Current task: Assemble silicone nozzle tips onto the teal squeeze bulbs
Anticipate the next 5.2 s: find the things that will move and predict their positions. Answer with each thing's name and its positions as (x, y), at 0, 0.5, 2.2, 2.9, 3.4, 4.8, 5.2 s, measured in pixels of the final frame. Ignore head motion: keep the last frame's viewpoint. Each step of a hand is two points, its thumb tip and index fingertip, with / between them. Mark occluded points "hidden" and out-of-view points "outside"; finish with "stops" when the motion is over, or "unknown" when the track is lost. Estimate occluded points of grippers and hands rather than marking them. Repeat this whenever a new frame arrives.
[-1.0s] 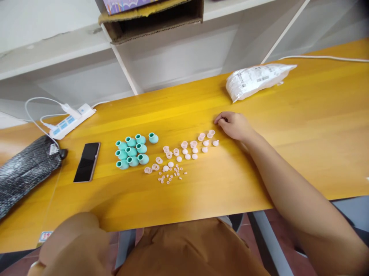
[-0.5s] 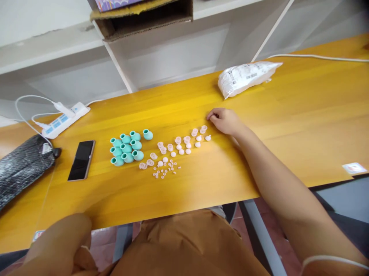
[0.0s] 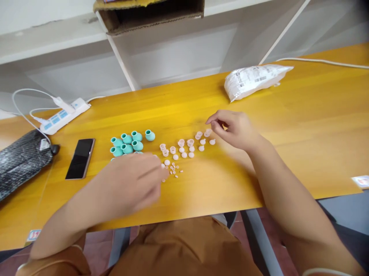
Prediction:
white silicone nozzle tip: (163, 166) (163, 166) (162, 167) (159, 171) (161, 157) (164, 169) (164, 169)
tiny clear valve insert: hidden hidden hidden hidden (168, 153) (166, 167) (166, 167)
left hand: (152, 186)/(155, 189) (149, 169)/(154, 168) (155, 172)/(160, 168) (152, 170)/(150, 169) (153, 156)/(151, 159) (161, 172)/(159, 170) (161, 172)/(161, 168)
right hand: (213, 123)/(207, 125) (189, 153)/(189, 156) (176, 164)/(176, 166) (188, 162)/(185, 166) (169, 154)/(170, 154) (169, 169)/(162, 166) (168, 171)/(163, 168)

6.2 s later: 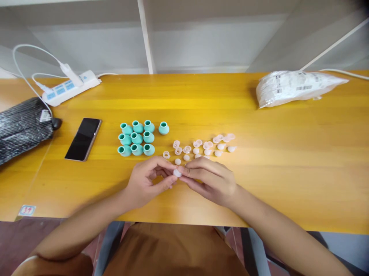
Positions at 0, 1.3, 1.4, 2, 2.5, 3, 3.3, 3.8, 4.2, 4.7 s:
white silicone nozzle tip: (177, 173) (177, 176) (177, 175) (176, 181) (178, 175) (178, 175) (177, 177) (234, 117) (231, 129) (230, 129)
left hand: (178, 181)/(177, 172) (177, 183)/(175, 175) (177, 183)/(176, 174) (176, 184)/(177, 182) (178, 180)/(176, 174) (181, 182)/(175, 176) (181, 183)/(170, 182) (176, 177)/(179, 173) (169, 169)/(168, 172) (166, 167)/(166, 171)
right hand: (182, 179)/(175, 169) (181, 181)/(177, 174) (180, 181)/(177, 175) (179, 186)/(177, 181) (185, 186)/(175, 180) (182, 185)/(174, 180) (182, 184)/(176, 181) (229, 121)/(228, 117) (231, 129)/(225, 129) (248, 128)/(237, 126)

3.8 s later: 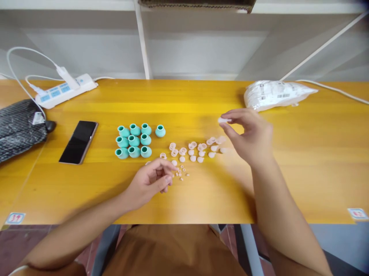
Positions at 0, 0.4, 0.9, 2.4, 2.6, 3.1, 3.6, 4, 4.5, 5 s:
white silicone nozzle tip: (223, 121) (222, 132) stops
clear plastic connector tube: hidden hidden hidden (166, 169) (166, 170) (166, 169) (166, 169) (169, 174) (170, 178) (171, 179)
left hand: (172, 177)/(175, 174) (166, 170)/(165, 174) (163, 168)/(163, 172) (171, 173)/(168, 168) (171, 173)/(171, 168) (170, 173)/(170, 169) (171, 173)/(170, 169) (174, 178)/(174, 173) (175, 180)/(176, 176) (175, 181)/(181, 176)
right hand: (220, 125)/(219, 121) (223, 133)/(217, 132) (237, 131)/(227, 129) (181, 169)/(182, 169) (180, 170)/(185, 171) (183, 166)/(187, 170) (183, 166)/(186, 171) (182, 175)/(184, 175) (180, 182)/(178, 180) (180, 182)/(180, 180)

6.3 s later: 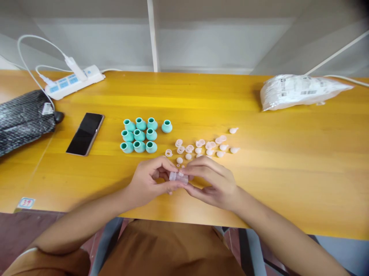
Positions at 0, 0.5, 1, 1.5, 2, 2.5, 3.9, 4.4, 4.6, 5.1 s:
white silicone nozzle tip: (233, 130) (233, 130) (233, 130) (233, 130) (233, 130) (233, 130) (191, 167) (187, 168) stops
clear plastic connector tube: (179, 178) (179, 179) (179, 180) (179, 179) (176, 173) (169, 172) (174, 167) stops
small translucent valve cap: (181, 173) (181, 175) (181, 175) (181, 175) (177, 170) (169, 167) (175, 162) (175, 163) stops
left hand: (184, 188)/(176, 177) (185, 191)/(176, 179) (185, 192)/(176, 180) (185, 192)/(174, 181) (182, 184)/(172, 175) (172, 177)/(165, 170) (178, 176)/(173, 167) (179, 175)/(171, 168) stops
right hand: (182, 184)/(179, 173) (183, 182)/(179, 170) (184, 185)/(180, 175) (184, 185)/(179, 173) (208, 164)/(206, 154) (237, 124)/(239, 114) (197, 169)/(199, 167) (191, 170)/(194, 169) (192, 168)/(190, 166) (193, 170)/(185, 167)

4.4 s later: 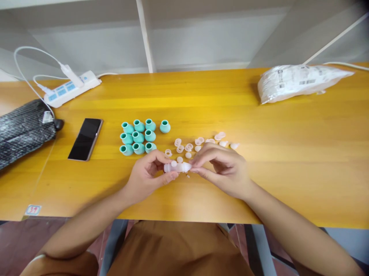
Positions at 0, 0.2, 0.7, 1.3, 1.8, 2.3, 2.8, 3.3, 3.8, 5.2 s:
white silicone nozzle tip: (186, 167) (186, 166) (184, 167) (184, 167) (183, 169) (185, 168) (185, 169) (183, 170) (182, 170) (203, 151)
clear plastic connector tube: (173, 167) (173, 168) (172, 168) (172, 169) (171, 171) (172, 171) (173, 172) (172, 172) (172, 172) (192, 151)
left hand: (179, 175)/(171, 168) (178, 176)/(171, 169) (177, 176)/(169, 170) (180, 176)/(168, 171) (178, 179)/(167, 175) (177, 179)/(170, 175) (176, 179)/(175, 172) (177, 180)/(174, 172) (178, 181)/(175, 173) (150, 151)/(154, 141)
right hand: (191, 169)/(193, 168) (191, 167)/(188, 165) (192, 169)/(184, 166) (191, 170)/(187, 167) (191, 173)/(188, 169) (194, 169)/(189, 170) (195, 170)/(187, 171) (191, 172)/(185, 173) (187, 175)/(186, 175) (199, 154)/(199, 150)

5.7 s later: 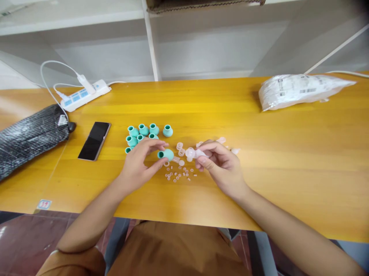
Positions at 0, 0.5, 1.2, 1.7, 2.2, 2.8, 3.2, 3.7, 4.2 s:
white silicone nozzle tip: (200, 154) (199, 154) (201, 154) (197, 161) (195, 163) (196, 163) (196, 164) (197, 164) (254, 123)
clear plastic connector tube: (191, 153) (190, 153) (191, 155) (185, 163) (185, 162) (185, 164) (185, 164) (187, 165) (241, 134)
teal squeeze bulb: (166, 155) (160, 159) (152, 159) (165, 162) (168, 161) (169, 162) (169, 164) (170, 165) (226, 146)
left hand: (167, 158)/(164, 145) (151, 149)/(153, 141) (148, 150)/(159, 155) (173, 170)/(169, 157) (176, 171)/(175, 155) (177, 173)/(176, 158) (178, 175)/(179, 159) (180, 176)/(181, 159) (175, 172)/(172, 173)
right hand: (197, 157)/(197, 154) (196, 158)/(196, 153) (201, 156)/(198, 152) (192, 167)/(193, 159) (193, 167)/(187, 160) (193, 171)/(186, 163) (192, 170)/(185, 162) (188, 169)/(186, 163) (244, 127)/(242, 119)

